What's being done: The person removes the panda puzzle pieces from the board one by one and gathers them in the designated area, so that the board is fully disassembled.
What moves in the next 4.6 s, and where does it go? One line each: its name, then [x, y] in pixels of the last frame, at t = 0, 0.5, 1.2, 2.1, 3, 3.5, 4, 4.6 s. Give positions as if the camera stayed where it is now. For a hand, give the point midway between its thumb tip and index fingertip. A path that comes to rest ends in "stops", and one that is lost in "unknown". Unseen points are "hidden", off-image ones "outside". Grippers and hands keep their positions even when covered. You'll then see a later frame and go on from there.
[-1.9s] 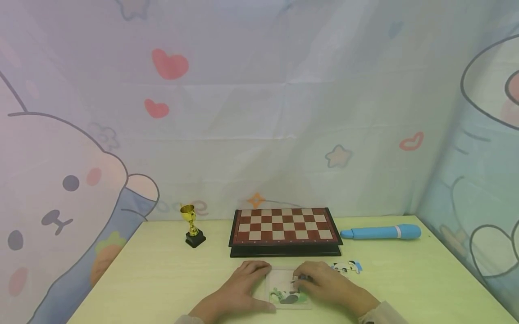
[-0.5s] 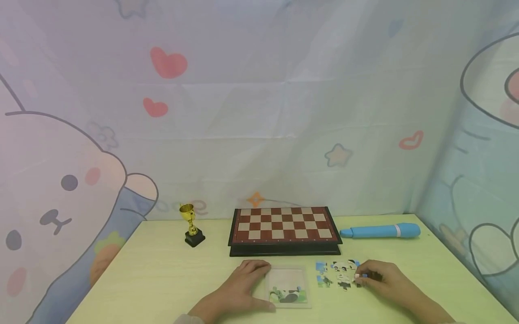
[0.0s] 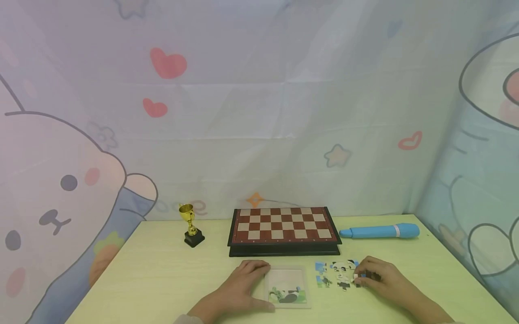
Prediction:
green corner puzzle piece: [274, 295] [274, 295] [274, 293] [275, 288] [328, 295] [327, 295] hidden hidden
right hand: [348, 272] [347, 271] [278, 281] [271, 278] [320, 283] [318, 283] [286, 281] [279, 283]

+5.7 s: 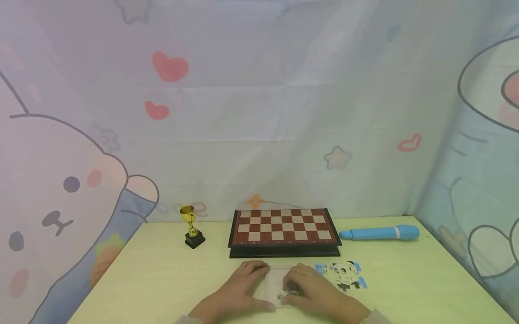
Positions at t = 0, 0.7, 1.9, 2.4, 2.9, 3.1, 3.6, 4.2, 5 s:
black and white panda puzzle piece: [286, 296] [284, 293] [305, 283] [343, 288] [346, 298] stops
right hand: [281, 285] [278, 286] [299, 273] [335, 278] [338, 287] [338, 288] [338, 289] [340, 278] [295, 279]

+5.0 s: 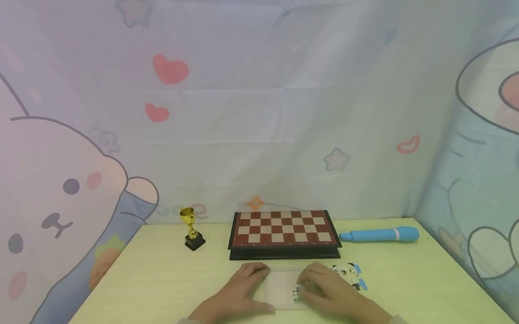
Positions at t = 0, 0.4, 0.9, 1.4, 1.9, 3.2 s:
green and white corner puzzle piece: [298, 294] [298, 294] [297, 295] [297, 294] [297, 294] [368, 297]
right hand: [295, 281] [292, 285] [292, 284] [293, 283] [293, 285] [355, 285]

